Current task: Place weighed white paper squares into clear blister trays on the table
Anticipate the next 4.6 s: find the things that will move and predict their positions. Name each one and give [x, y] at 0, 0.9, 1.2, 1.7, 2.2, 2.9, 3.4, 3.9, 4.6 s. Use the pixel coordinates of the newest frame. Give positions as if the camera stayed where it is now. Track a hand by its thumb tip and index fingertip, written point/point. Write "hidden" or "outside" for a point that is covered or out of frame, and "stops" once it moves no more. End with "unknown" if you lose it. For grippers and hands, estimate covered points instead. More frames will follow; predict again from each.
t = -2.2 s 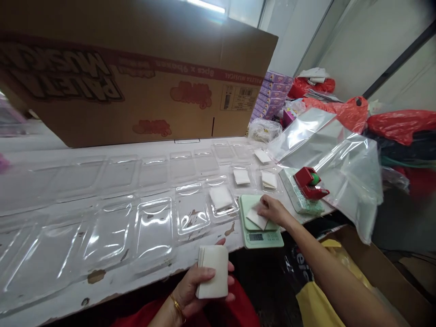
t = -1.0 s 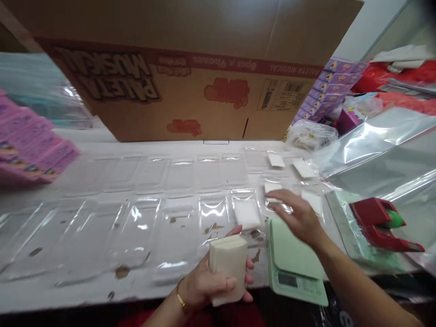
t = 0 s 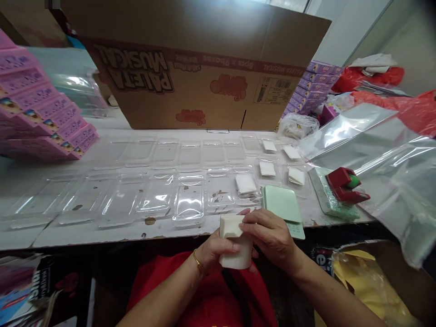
thick stack of white paper squares: [235, 242] [244, 236] [248, 233] [244, 233] [244, 238] [243, 238] [247, 241] [245, 243] [243, 240]
small batch of white paper squares: hidden hidden hidden [276, 213] [282, 202] stops
left hand: [238, 250]/[252, 227] [247, 241]/[258, 229] [250, 239]/[261, 227] [247, 236]/[253, 219] [247, 241]/[249, 218] [247, 242]/[252, 220] [254, 252]/[263, 241] [250, 251]/[262, 242] [246, 243]/[251, 221]
right hand: [249, 232]/[241, 230] [257, 227]/[251, 226] [259, 224]/[255, 226] [281, 199]/[283, 201] [294, 191]/[293, 184] [295, 192]/[293, 189] [257, 234]/[249, 224] [257, 233]/[252, 234] [288, 192]/[289, 195]

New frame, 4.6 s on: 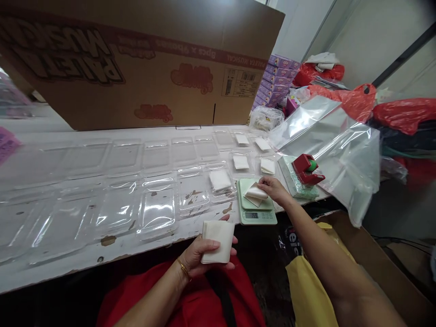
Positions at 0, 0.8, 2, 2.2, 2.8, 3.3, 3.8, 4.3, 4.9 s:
thick stack of white paper squares: [217, 242] [215, 240] [204, 244] [196, 246] [185, 245] [192, 254] [198, 254] [207, 246] [208, 245]
small batch of white paper squares: [255, 196] [255, 196] [250, 198] [211, 193] [191, 186] stops
small batch of white paper squares: hidden hidden hidden hidden hidden hidden hidden [245, 210] [253, 195]
left hand: [219, 245]/[226, 219] [217, 243]/[222, 220] [205, 248]/[212, 219] [196, 251]/[205, 220] [192, 250]/[201, 237] [199, 265]/[209, 232] [203, 265]/[215, 243] [209, 250]/[218, 224] [211, 249]/[216, 222]
right hand: [259, 184]/[261, 187] [267, 183]/[267, 180] [253, 192]/[257, 192] [214, 187]/[219, 186] [190, 233]/[185, 219] [209, 242]/[196, 239] [212, 241]/[206, 245] [250, 198]/[252, 200] [264, 185]/[264, 179]

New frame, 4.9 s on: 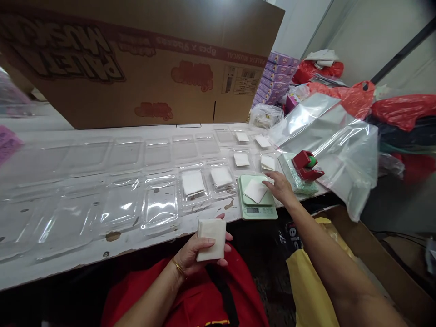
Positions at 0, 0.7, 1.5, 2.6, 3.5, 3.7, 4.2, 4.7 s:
left hand: [214, 242]/[218, 217] [213, 243]/[219, 218] [213, 251]/[225, 239] [212, 241]/[217, 216] [215, 249]/[225, 227] [215, 254]/[225, 241] [215, 255]/[228, 242] [214, 245]/[219, 219]
right hand: [265, 181]/[264, 175] [257, 185]/[259, 178] [218, 231]/[212, 229] [267, 179]/[266, 175] [231, 217]/[225, 209] [219, 234]/[210, 227] [222, 233]/[216, 236] [261, 182]/[261, 181]

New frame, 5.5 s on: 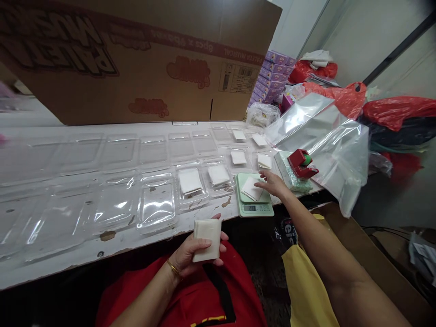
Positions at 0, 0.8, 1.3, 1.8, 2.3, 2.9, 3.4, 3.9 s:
thick stack of white paper squares: [206, 240] [201, 238] [197, 236] [192, 233] [186, 228] [188, 250] [195, 242] [207, 235]
small batch of white paper squares: [252, 189] [249, 191] [222, 135] [216, 132] [220, 134] stops
right hand: [256, 183]/[259, 172] [251, 183]/[254, 181] [223, 133]/[222, 131] [217, 134]/[216, 127] [202, 223]/[189, 212] [209, 244]/[194, 241] [208, 234]/[200, 233] [250, 186]/[250, 188]

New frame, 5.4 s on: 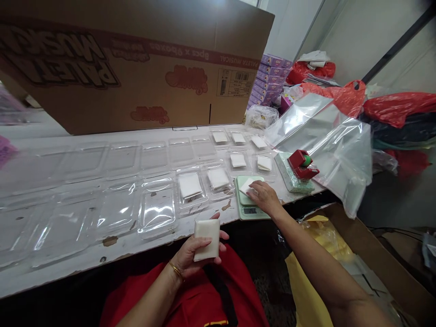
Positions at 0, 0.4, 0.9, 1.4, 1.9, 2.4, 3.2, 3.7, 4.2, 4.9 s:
thick stack of white paper squares: [206, 240] [206, 240] [205, 239] [209, 236] [203, 236] [205, 237] [197, 242] [179, 235] [166, 218] [176, 252]
small batch of white paper squares: [249, 189] [249, 189] [249, 189] [249, 189] [249, 189] [249, 189] [249, 192] [209, 149] [198, 147] [202, 147]
left hand: [211, 239]/[216, 217] [210, 240]/[215, 216] [209, 239]/[215, 217] [208, 228]/[216, 216] [205, 232]/[212, 217] [207, 236]/[212, 217] [198, 242]/[206, 220] [178, 234]/[191, 212] [162, 223]/[179, 202] [183, 266]/[196, 245]
right hand: [250, 191]/[249, 188] [247, 194]/[249, 195] [248, 192]/[249, 195] [248, 195]/[245, 195] [208, 256]/[205, 252] [231, 218]/[228, 210] [254, 189]/[257, 188] [212, 146]/[216, 144] [199, 144]/[197, 139] [189, 238]/[175, 230]

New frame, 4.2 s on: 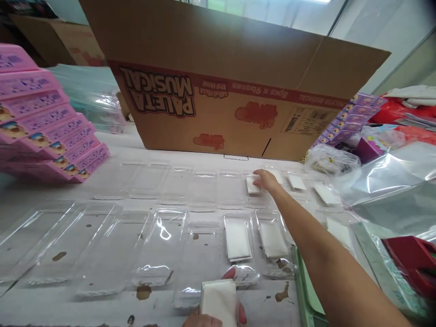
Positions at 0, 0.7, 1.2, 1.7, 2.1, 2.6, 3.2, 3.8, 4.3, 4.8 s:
thick stack of white paper squares: [219, 303] outside outside outside outside outside outside outside outside outside
small batch of white paper squares: hidden hidden hidden [338, 310] [348, 304] stops
left hand: [217, 324]/[232, 272] outside outside outside outside outside outside outside outside outside
right hand: [256, 182]/[254, 176] outside outside [347, 295]/[350, 297] [354, 286]/[353, 269] [380, 299]/[370, 286] outside outside [361, 321]/[357, 322] [376, 297]/[368, 284]

